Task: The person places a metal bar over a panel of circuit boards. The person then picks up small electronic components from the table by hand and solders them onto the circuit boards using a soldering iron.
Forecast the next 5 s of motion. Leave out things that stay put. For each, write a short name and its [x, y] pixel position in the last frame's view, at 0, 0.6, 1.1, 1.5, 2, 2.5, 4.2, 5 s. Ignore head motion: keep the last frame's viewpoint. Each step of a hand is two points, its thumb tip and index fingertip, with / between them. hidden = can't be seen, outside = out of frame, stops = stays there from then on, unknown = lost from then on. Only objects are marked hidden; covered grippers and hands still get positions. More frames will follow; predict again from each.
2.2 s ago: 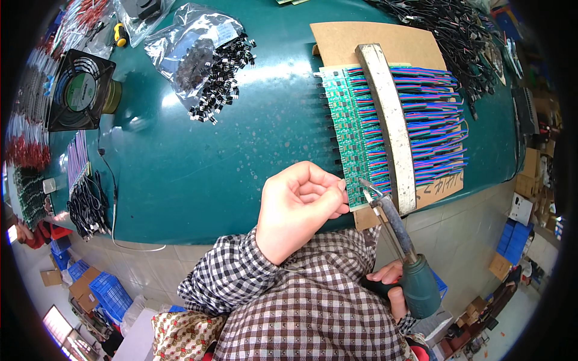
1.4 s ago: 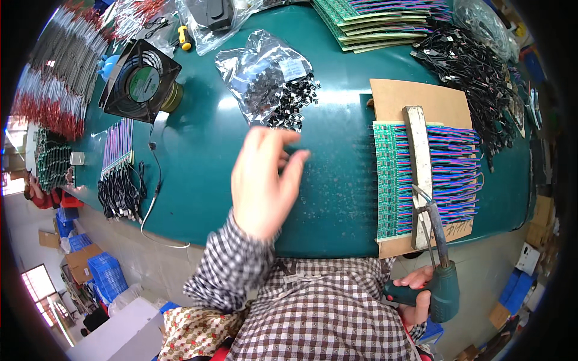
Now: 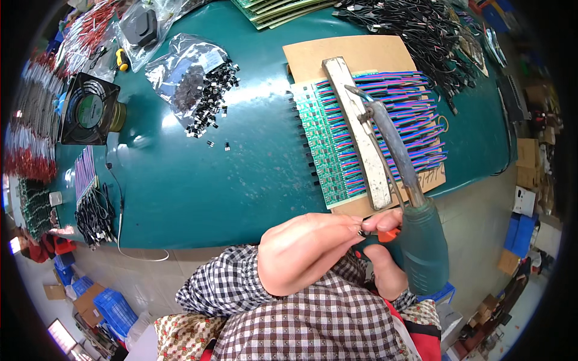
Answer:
green-handled soldering iron: [419, 209] [397, 220] [420, 231] [407, 249] [395, 261] [391, 260] [392, 262] [396, 263]
small black electronic component: [362, 233] [353, 244] [322, 196] stops
left hand: [344, 241]/[350, 227] [336, 251]/[346, 238] [314, 195]/[313, 194] [318, 192]/[318, 196] stops
right hand: [372, 249]/[385, 220] [359, 244]/[370, 234] [394, 265]/[391, 240] [390, 278]/[385, 256] [374, 288]/[378, 272] [372, 287]/[375, 276] [375, 287]/[372, 276] [374, 290]/[377, 272]

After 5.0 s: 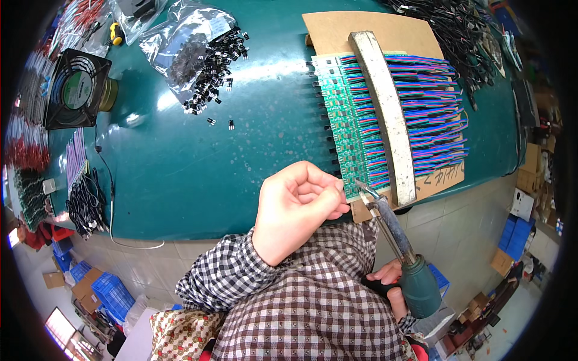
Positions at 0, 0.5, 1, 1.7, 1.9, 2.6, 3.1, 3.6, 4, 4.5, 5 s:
green-handled soldering iron: [411, 263] [418, 258] [428, 251] [533, 117] [528, 182] [407, 266] [405, 263] [408, 265] [430, 236] [437, 224] [438, 220]
small black electronic component: [231, 125] [231, 125] [231, 125] [231, 125] [231, 125] [231, 125] [231, 125] [231, 125] [231, 125] [268, 155] [317, 193]
left hand: [337, 183]/[334, 188] [335, 185]/[336, 188] [336, 184]/[336, 185] [316, 192]/[314, 193] [325, 186]/[324, 187] [337, 184]/[336, 188] [337, 183]/[336, 187] [337, 183]/[336, 187] [336, 189]/[335, 181] [238, 136]/[230, 134] [226, 125]/[221, 124]
right hand: [387, 291]/[390, 271] [398, 287]/[397, 261] [412, 283]/[413, 247] [529, 108]/[526, 105] [520, 190]/[516, 172] [387, 293]/[388, 276] [381, 291]/[383, 279] [383, 291]/[388, 275] [416, 274]/[405, 255] [424, 258]/[413, 241] [425, 259]/[415, 228]

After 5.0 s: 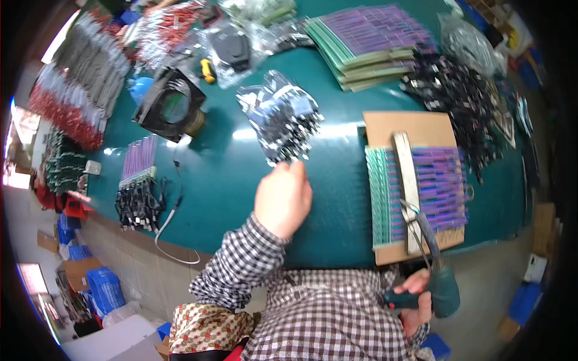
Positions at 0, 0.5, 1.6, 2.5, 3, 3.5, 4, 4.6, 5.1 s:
green-handled soldering iron: [440, 269] [436, 252] [431, 298] [414, 311] stops
small black electronic component: [362, 235] [390, 265] [375, 246] [376, 246] [376, 246] hidden hidden hidden [375, 247]
left hand: [307, 180]/[304, 178] [376, 260]/[381, 252] [371, 242]/[370, 242] stops
right hand: [427, 296]/[422, 276] [399, 276]/[410, 263] [410, 317]/[415, 297] [391, 329]/[395, 321] stops

